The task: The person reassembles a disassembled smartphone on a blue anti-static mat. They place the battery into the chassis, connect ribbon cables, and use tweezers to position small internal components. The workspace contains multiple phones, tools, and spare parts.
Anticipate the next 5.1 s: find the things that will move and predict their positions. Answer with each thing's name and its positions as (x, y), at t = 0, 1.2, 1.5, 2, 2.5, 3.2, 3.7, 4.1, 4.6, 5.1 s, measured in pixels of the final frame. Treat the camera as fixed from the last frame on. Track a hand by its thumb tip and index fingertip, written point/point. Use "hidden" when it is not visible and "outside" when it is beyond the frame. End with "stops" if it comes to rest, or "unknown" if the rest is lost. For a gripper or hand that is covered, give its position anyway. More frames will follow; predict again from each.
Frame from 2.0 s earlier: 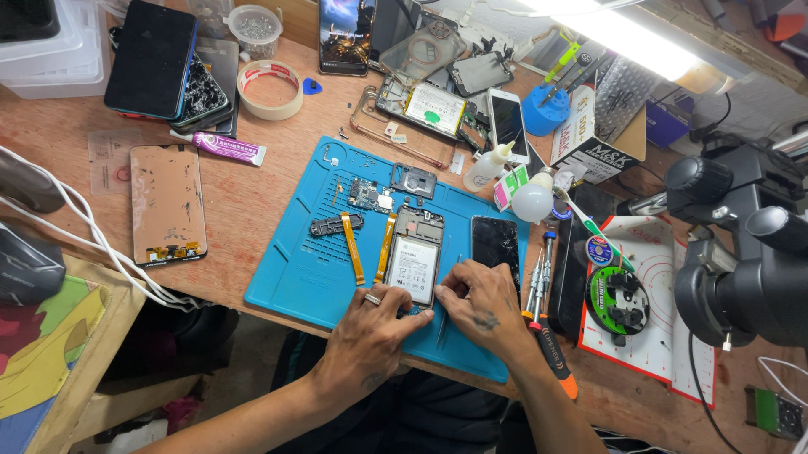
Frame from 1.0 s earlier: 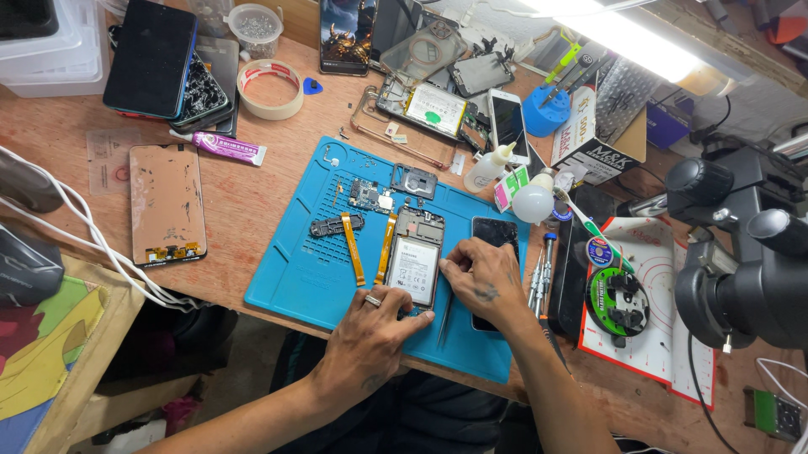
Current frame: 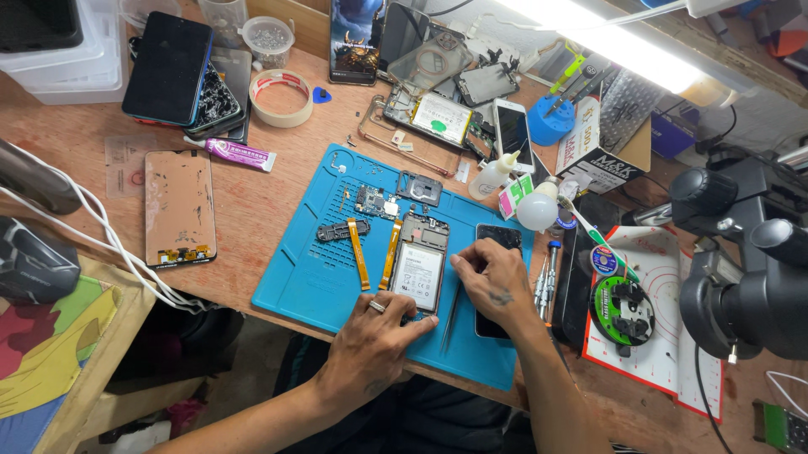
left hand: (416, 355)/(432, 321) (409, 342)/(428, 319) (408, 338)/(428, 318) (408, 339)/(426, 318) (407, 338)/(426, 318) (408, 337)/(426, 319) (407, 338)/(427, 314) (415, 310)/(425, 295) (332, 228)/(330, 212) (336, 242)/(329, 223)
right hand: (452, 258)/(461, 262) (437, 321)/(453, 323) (439, 320)/(453, 322) (437, 317)/(451, 321) (436, 314)/(450, 318) (438, 309)/(450, 313) (456, 276)/(467, 279) (457, 259)/(464, 260) (451, 273)/(456, 264) (458, 276)/(458, 267)

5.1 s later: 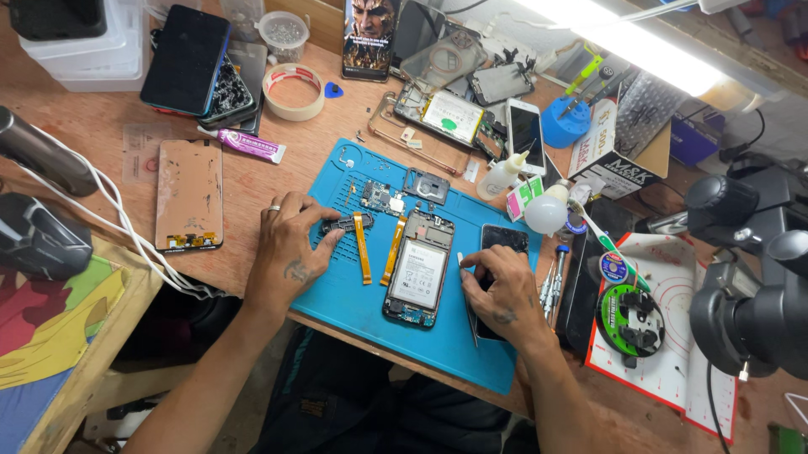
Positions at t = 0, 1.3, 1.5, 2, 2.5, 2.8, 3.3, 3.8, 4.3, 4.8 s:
black plastic speaker module: (345, 224) (333, 216) (331, 215) (326, 207) (321, 217) (318, 219) (318, 219) (318, 219) (318, 219) hidden
left hand: (343, 236)/(337, 218) (335, 228)/(332, 212) (333, 224)/(331, 210) (317, 215)/(318, 202) (328, 222)/(322, 204) (365, 270)/(357, 267) (359, 268)/(357, 258) (389, 227)/(394, 221) (400, 223)/(406, 213) (355, 186)/(359, 177)

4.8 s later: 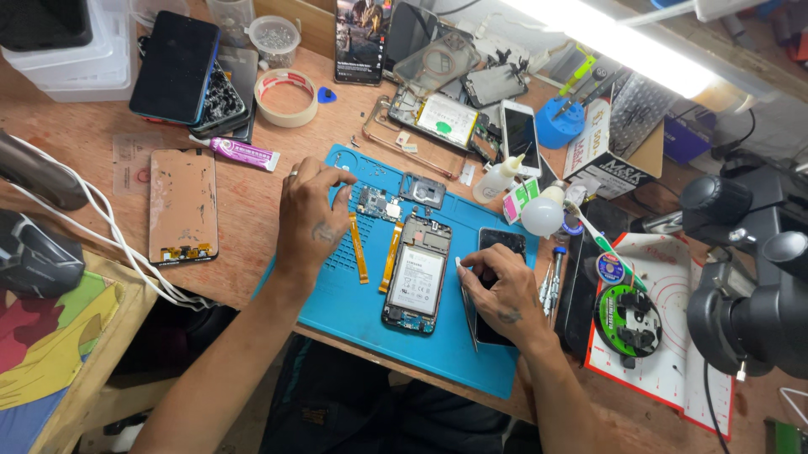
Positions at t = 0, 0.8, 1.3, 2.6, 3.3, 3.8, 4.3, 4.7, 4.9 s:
left hand: (351, 191)/(354, 181) (365, 200)/(364, 183) (380, 214)/(380, 198) (369, 209)/(371, 200) stops
right hand: (459, 271)/(462, 264) (428, 204)/(429, 195) (453, 215)/(433, 204) (450, 228)/(440, 223) (447, 226)/(439, 215) (437, 228)/(442, 222) stops

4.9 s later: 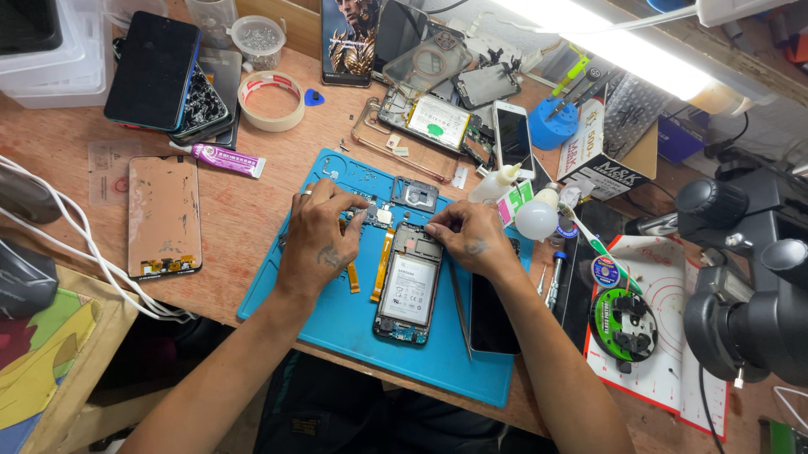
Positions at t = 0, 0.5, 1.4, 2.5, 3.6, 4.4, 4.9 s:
left hand: (364, 218)/(365, 207) (396, 214)/(398, 206) (410, 212)/(400, 211) (411, 192)/(407, 184) (411, 196)/(409, 197) stops
right hand: (428, 229)/(432, 224) (429, 225)/(431, 221) (425, 225)/(426, 219) (449, 234)/(448, 224) (444, 238)/(443, 230) stops

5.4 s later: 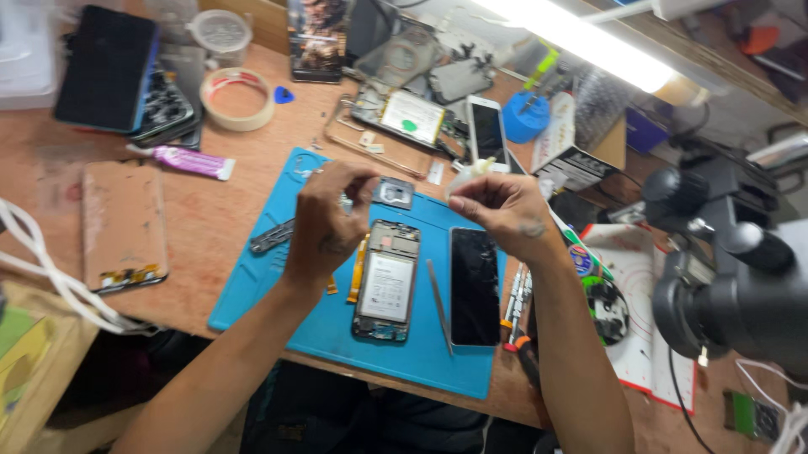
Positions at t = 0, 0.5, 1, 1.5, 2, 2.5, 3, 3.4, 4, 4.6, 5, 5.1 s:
phone motherboard: hidden (345, 209) (345, 209) (345, 209) (344, 210) (341, 216) (338, 210) (378, 216) (390, 216) (398, 233) stops
left hand: (377, 182)/(377, 179) (510, 428)/(523, 410) (512, 430)/(526, 403) (331, 184)/(331, 177) (337, 221)/(327, 184) (332, 226)/(319, 200) (328, 209)/(317, 196) (365, 211)/(359, 189) (382, 209)/(375, 192) (388, 223)/(386, 207) (391, 229)/(391, 215) (392, 228)/(391, 215)
right hand: (455, 204)/(455, 201) (536, 203)/(544, 192) (454, 222)/(454, 212) (440, 231)/(440, 223) (438, 238)/(437, 228) (436, 240)/(435, 231) (435, 240)/(434, 231) (437, 231)/(438, 220) (422, 245)/(417, 232) (424, 257)/(426, 248) stops

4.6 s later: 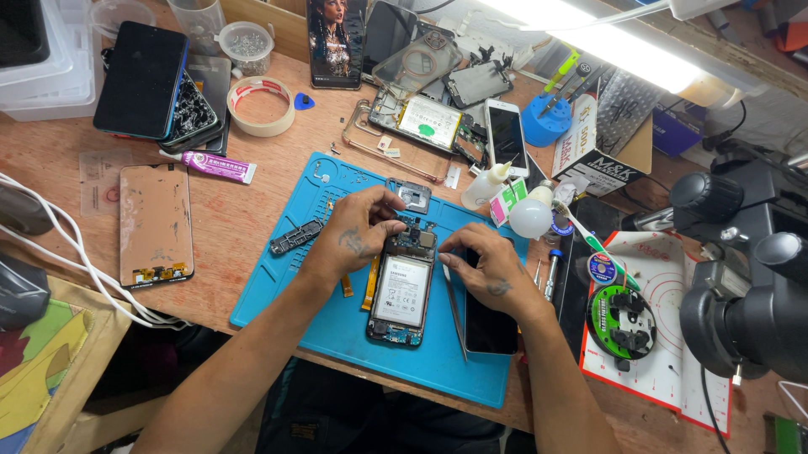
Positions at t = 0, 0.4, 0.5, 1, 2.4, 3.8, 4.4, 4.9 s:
left hand: (404, 227)/(403, 211) (408, 233)/(408, 218) (408, 232)/(409, 218) (408, 236)/(404, 225) (396, 248)/(417, 243) (396, 275)/(421, 251) (395, 299)/(425, 254) (402, 303)/(430, 252)

